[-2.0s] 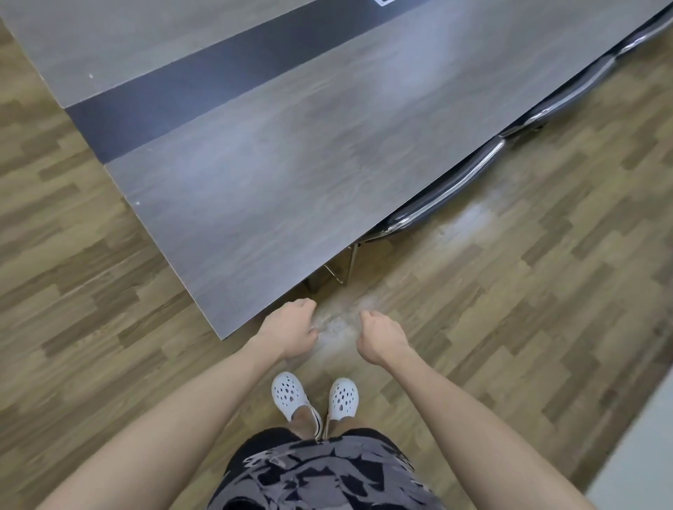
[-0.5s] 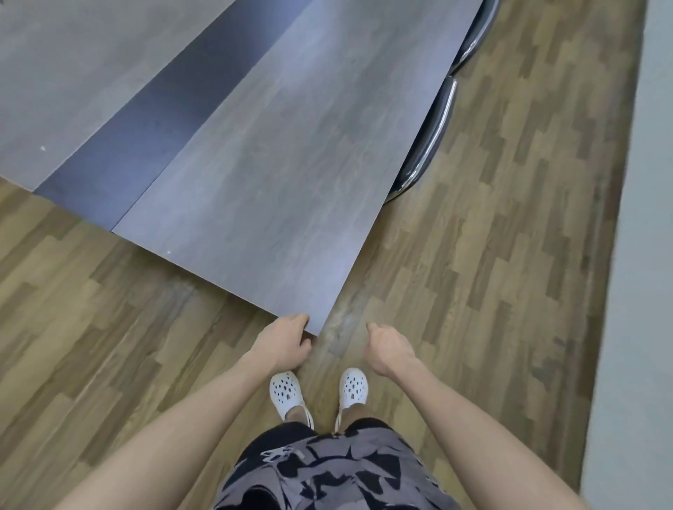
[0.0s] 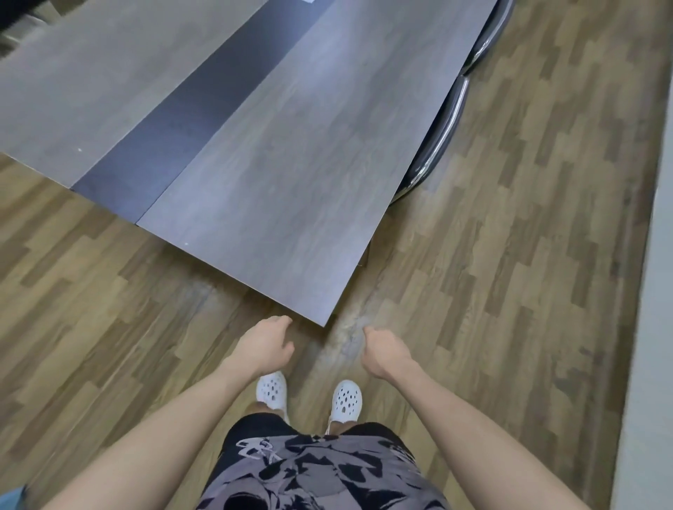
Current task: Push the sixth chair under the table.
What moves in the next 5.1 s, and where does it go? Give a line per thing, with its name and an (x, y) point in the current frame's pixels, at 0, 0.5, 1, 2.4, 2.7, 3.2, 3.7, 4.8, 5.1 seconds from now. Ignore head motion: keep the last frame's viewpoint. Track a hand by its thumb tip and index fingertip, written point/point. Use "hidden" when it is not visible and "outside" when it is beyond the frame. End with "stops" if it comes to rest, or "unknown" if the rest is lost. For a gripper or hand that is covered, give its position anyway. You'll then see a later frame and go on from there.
left hand: (288, 339)/(288, 317) (232, 326)/(237, 307) (166, 312)/(181, 296) (66, 244)/(91, 232) (46, 235)/(67, 232) (35, 226)/(57, 218) outside/(9, 187) outside outside
right hand: (376, 348)/(370, 332) (321, 365)/(320, 359) (241, 341)/(248, 338) (126, 266)/(145, 261) (105, 261)/(122, 262) (99, 249)/(125, 257) (54, 222)/(86, 228) outside/(12, 191) outside/(1, 188)

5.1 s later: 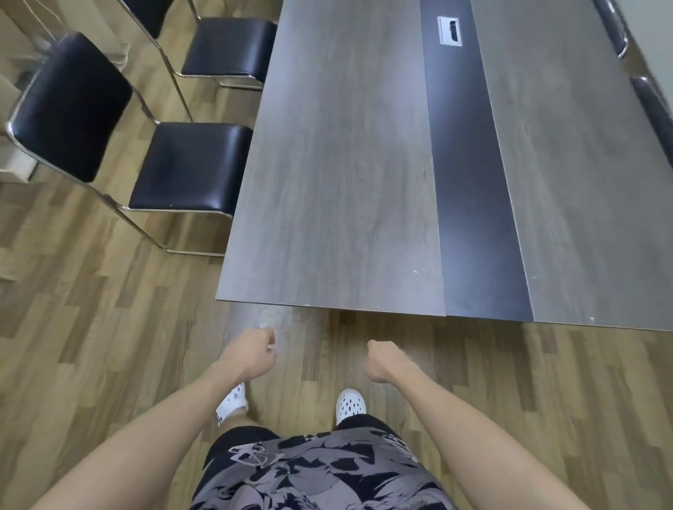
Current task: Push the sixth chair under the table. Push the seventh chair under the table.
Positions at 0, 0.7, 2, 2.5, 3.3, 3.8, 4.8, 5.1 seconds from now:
left hand: (266, 345)/(270, 338) (170, 314)/(181, 312) (148, 246)/(164, 246) (111, 219)/(129, 222) (87, 207)/(105, 210) (72, 165)/(89, 170) (44, 138)/(60, 140) (59, 126)/(71, 130)
right hand: (379, 360)/(375, 351) (245, 360)/(258, 350) (207, 324)/(216, 327) (132, 283)/(158, 284) (108, 273)/(137, 271) (69, 213)/(94, 221) (32, 190)/(37, 197) (38, 176)/(50, 186)

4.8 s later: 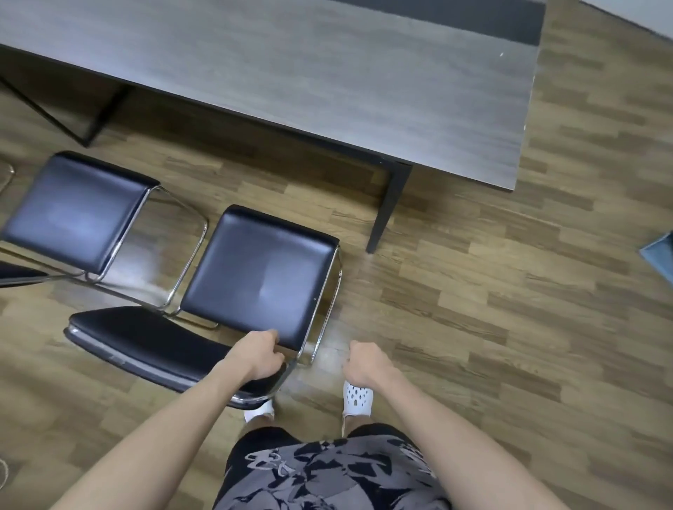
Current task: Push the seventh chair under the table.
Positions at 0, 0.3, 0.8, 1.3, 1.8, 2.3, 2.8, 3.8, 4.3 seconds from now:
black padded chair with chrome frame: (247, 307) (247, 307) (247, 307) (246, 305) (245, 305) (245, 304) (247, 302) (255, 280) (260, 269)
left hand: (277, 352)/(272, 345) (250, 344)/(249, 338) (134, 337)/(160, 329) (112, 355)/(140, 329) (119, 356)/(131, 332) (116, 352)/(130, 332) (118, 347)/(138, 325) (136, 308)/(150, 290) (148, 295)/(157, 272)
right hand: (359, 361)/(359, 366) (328, 367)/(330, 366) (201, 363)/(230, 353) (209, 396)/(225, 365) (221, 396)/(223, 372) (222, 397)/(226, 367) (225, 393)/(228, 363) (236, 353)/(239, 328) (239, 333)/(244, 310)

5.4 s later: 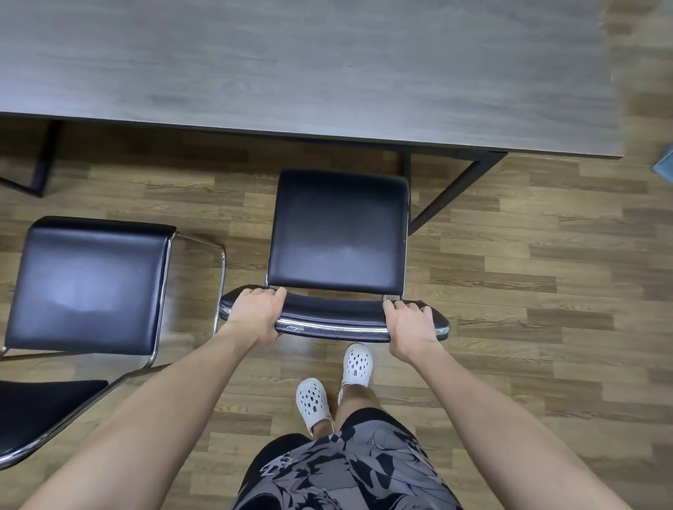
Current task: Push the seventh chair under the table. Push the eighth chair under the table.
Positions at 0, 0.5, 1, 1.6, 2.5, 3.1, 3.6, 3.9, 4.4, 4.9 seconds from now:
black padded chair with chrome frame: (336, 263) (342, 237) (348, 217) (342, 198) (342, 176) (344, 169) (348, 170) stops
left hand: (278, 326)/(278, 300) (279, 294)/(282, 268) (278, 265)/(290, 201) (280, 228)/(284, 161) (291, 181)/(293, 113) (300, 167)/(298, 99) (300, 177)/(295, 115) (305, 188)/(295, 133) (305, 274)/(299, 256) (225, 343)/(219, 333)
right hand: (400, 336)/(390, 308) (404, 303)/(394, 277) (412, 270)/(403, 206) (406, 232)/(402, 170) (407, 186)/(401, 126) (407, 171)/(395, 111) (405, 173)/(397, 119) (400, 194)/(400, 143) (376, 274)/(381, 262) (311, 321)/(313, 308)

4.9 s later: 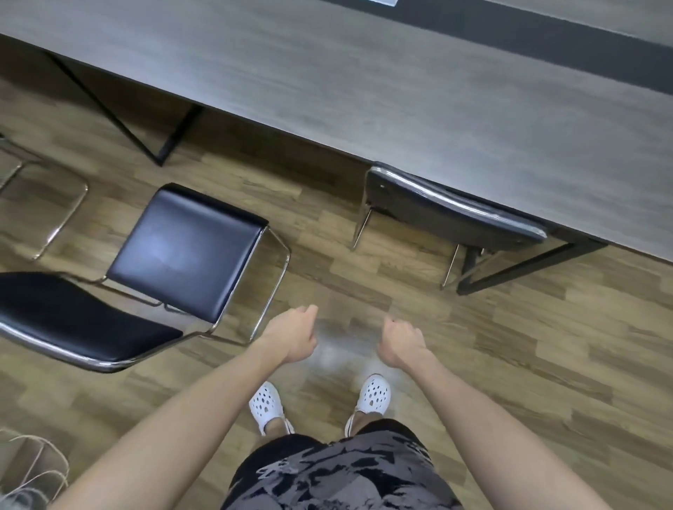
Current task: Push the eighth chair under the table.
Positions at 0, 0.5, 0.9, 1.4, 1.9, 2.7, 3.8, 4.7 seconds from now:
left hand: (311, 332)/(307, 322) (215, 357)/(217, 341) (187, 358)/(188, 349) (182, 334)/(184, 327) (123, 307)/(130, 301) (61, 296)/(67, 293) outside/(32, 292) outside/(34, 287)
right hand: (387, 340)/(388, 329) (293, 357)/(297, 344) (276, 359)/(281, 346) (271, 332)/(274, 323) (211, 325)/(219, 315) (94, 322)/(130, 318) (62, 363)/(102, 329) (85, 360)/(103, 333)

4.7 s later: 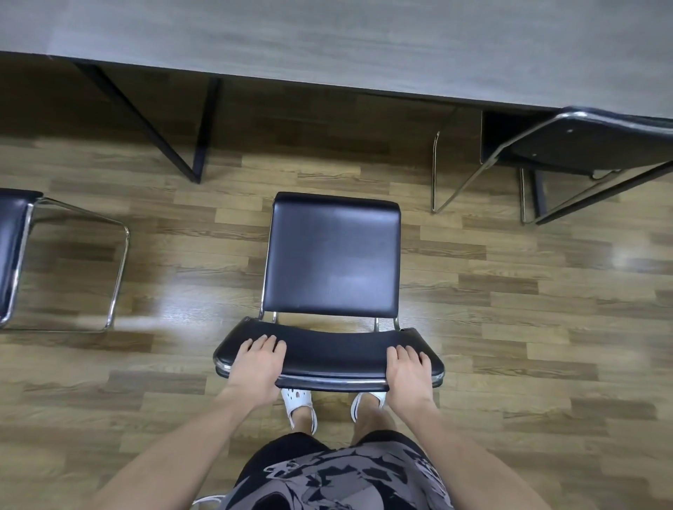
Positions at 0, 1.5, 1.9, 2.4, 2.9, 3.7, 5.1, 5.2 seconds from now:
black padded chair with chrome frame: (330, 289) (332, 264) (333, 249) (335, 234) (337, 218) (338, 192) (338, 168) (338, 166)
left hand: (272, 378)/(280, 337) (269, 335)/(280, 306) (270, 309)/(279, 289) (275, 282)/(284, 264) (285, 258)/(292, 226) (286, 212)/(294, 162) (285, 152)/(294, 101) (285, 149)/(294, 96)
right hand: (395, 384)/(391, 354) (395, 343)/(389, 320) (395, 320)/(389, 300) (395, 295)/(391, 274) (391, 270)/(393, 224) (397, 228)/(397, 171) (394, 168)/(392, 109) (394, 165)/(392, 106)

